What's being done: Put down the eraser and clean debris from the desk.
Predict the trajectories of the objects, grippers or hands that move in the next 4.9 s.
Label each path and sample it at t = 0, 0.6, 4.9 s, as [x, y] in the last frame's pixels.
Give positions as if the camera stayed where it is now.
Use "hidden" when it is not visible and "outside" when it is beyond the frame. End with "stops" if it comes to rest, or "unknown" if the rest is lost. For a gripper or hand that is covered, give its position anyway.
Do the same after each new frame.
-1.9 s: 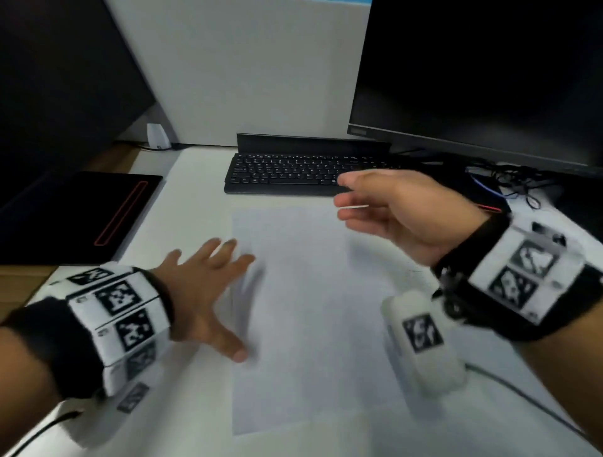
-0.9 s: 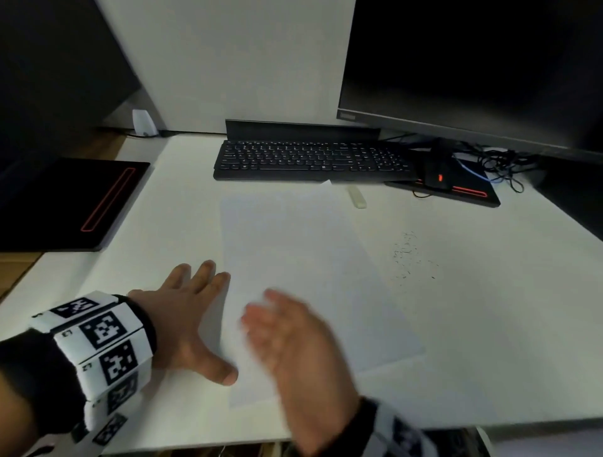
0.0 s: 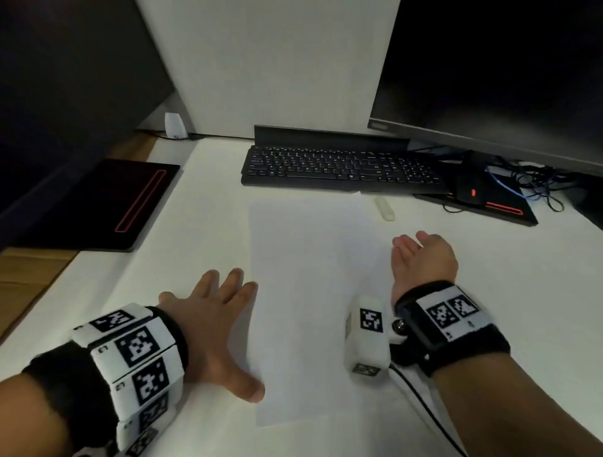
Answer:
white sheet of paper: [320, 300] [362, 305] [251, 216]

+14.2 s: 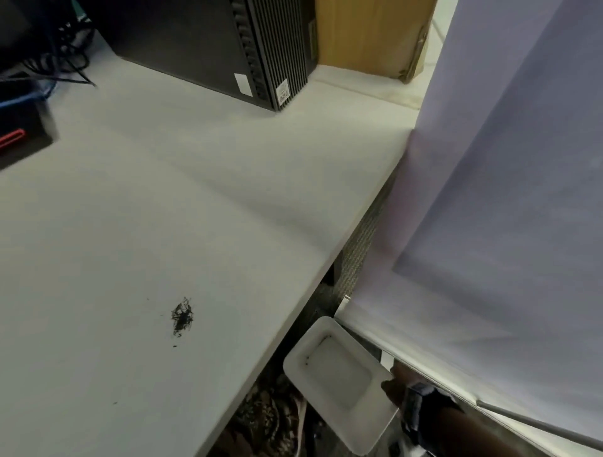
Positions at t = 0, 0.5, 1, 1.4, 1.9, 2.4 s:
white plastic tray: hidden hidden hidden [361, 422] [381, 418] [377, 425]

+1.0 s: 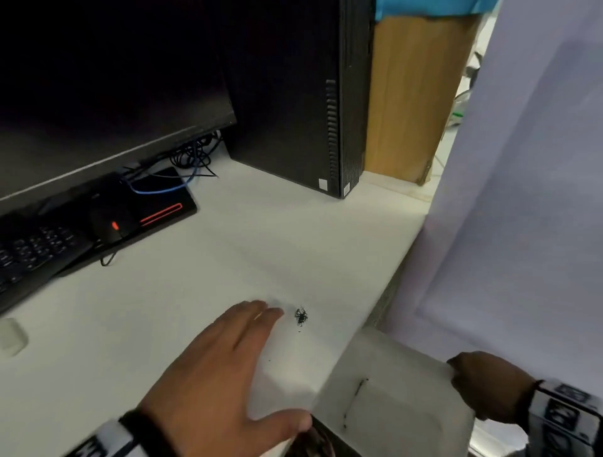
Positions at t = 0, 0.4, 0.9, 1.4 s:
white plastic tray: hidden [403, 416] [419, 406] [416, 410]

